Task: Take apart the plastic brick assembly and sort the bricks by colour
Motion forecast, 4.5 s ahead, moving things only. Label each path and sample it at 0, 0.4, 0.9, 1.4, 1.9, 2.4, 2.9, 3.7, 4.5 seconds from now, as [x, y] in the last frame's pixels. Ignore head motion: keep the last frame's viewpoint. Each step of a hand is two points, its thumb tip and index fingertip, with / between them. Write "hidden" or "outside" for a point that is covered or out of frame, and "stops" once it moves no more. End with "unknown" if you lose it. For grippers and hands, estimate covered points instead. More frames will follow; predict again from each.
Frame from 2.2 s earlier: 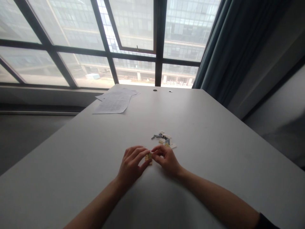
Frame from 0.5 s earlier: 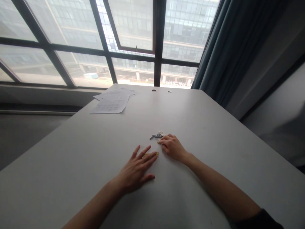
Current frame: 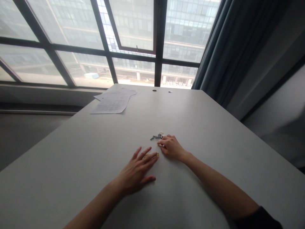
small tan brick: [160, 144] [160, 145] [161, 145] [163, 140] [158, 154] stops
left hand: [154, 179]/[160, 159] [154, 178]/[160, 159] [154, 179]/[159, 159] [154, 178]/[160, 159] [154, 176]/[159, 159] [153, 176]/[158, 159] [153, 175]/[159, 158] [152, 172]/[157, 158] [152, 171]/[156, 157]
right hand: [161, 147]/[157, 146] [163, 147]/[156, 145] [160, 146]/[158, 146] [165, 139]/[160, 140] [160, 157]/[158, 154] [159, 158]/[157, 155] [159, 157]/[157, 153] [161, 156]/[158, 153] [173, 152]/[166, 147]

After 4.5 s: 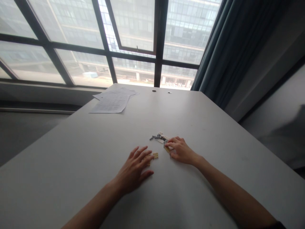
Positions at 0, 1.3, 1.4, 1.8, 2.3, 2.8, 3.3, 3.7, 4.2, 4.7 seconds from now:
wide tan brick: [167, 149] [163, 151] [165, 152] [166, 155] [165, 157] stops
long grey brick: hidden hidden hidden hidden hidden hidden hidden [156, 137] [157, 137] [151, 155]
left hand: [151, 171]/[155, 157] [147, 162]/[150, 159] [147, 161]/[150, 158] [144, 159]/[148, 154] [147, 165]/[149, 154] [147, 164]/[149, 154] [148, 164]/[150, 153] stops
right hand: [172, 152]/[165, 147] [164, 158]/[163, 147] [167, 156]/[164, 146] [168, 159]/[163, 151] [167, 160]/[162, 152] [164, 160]/[160, 151] [172, 147]/[169, 145] [171, 142]/[168, 142] [157, 138]/[156, 138] [149, 153]/[151, 152]

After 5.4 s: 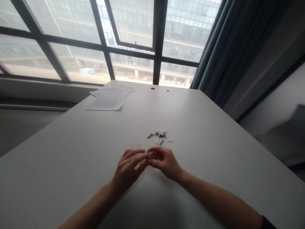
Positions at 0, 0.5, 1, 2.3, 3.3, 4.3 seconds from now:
long grey brick: [148, 156] [165, 154] [163, 153] stops
grey brick: hidden hidden hidden hidden [165, 134] [158, 146]
left hand: [147, 161]/[148, 156] [158, 173]/[161, 156] [156, 171]/[160, 156] [152, 165]/[156, 153] [151, 162]/[153, 152] [155, 148]/[155, 146]
right hand: [148, 163]/[148, 153] [168, 157]/[165, 151] [165, 158]/[161, 151] [161, 143]/[162, 140] [168, 136]/[166, 135] [160, 148]/[161, 146]

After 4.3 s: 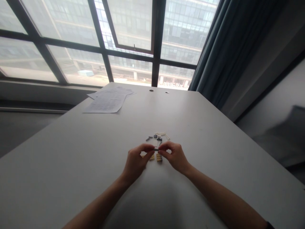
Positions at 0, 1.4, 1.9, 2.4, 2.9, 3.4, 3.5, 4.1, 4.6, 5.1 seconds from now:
grey brick: [156, 149] [159, 152] [169, 155] stops
white brick: hidden hidden [168, 138] [168, 138] [169, 137] [170, 136] [170, 136] [173, 145] [171, 156] [170, 156]
left hand: [153, 151]/[154, 149] [157, 157]/[156, 158] [157, 160]/[159, 159] [160, 165]/[163, 161] [172, 182]/[172, 162] [172, 181]/[171, 163] [171, 180]/[171, 163] [171, 180]/[171, 163] [171, 179]/[171, 163] [153, 153]/[153, 146]
right hand: [159, 151]/[159, 150] [160, 154]/[158, 147] [171, 157]/[172, 156] [170, 158]/[171, 156] [169, 138]/[165, 135] [169, 140]/[168, 136] [169, 140]/[168, 136] [174, 147]/[173, 145] [171, 161]/[170, 155] [170, 162]/[168, 153]

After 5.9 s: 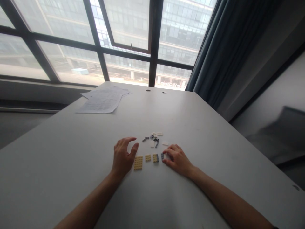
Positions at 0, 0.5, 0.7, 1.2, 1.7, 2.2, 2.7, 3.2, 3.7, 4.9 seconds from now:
long grey brick: [157, 144] [157, 144] [157, 144] [157, 144] [157, 144] [161, 150] [159, 152] [157, 155] [162, 156] [163, 156]
left hand: [136, 143]/[135, 140] [136, 143]/[135, 140] [140, 143]/[139, 139] [145, 141]/[145, 142] [159, 144]/[157, 144] [160, 151]/[158, 153] [157, 153]/[155, 150] [158, 151]/[154, 149] [159, 154]/[154, 153] [149, 144]/[148, 145]
right hand: [164, 160]/[163, 154] [164, 159]/[163, 151] [166, 156]/[164, 150] [167, 154]/[166, 150] [168, 153]/[166, 149] [163, 149]/[163, 149] [164, 157]/[162, 158] [157, 160]/[160, 158] [159, 162]/[158, 154] [164, 161]/[162, 153]

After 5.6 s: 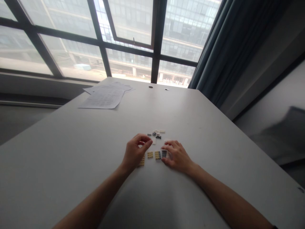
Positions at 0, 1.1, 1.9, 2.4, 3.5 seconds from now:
left hand: [151, 141]/[150, 142] [130, 131]/[128, 131] [142, 141]/[145, 139] [142, 142]/[146, 141] [142, 142]/[144, 141]
right hand: [163, 159]/[162, 149] [169, 158]/[167, 148] [170, 141]/[167, 139] [163, 134]/[158, 134] [169, 140]/[168, 139]

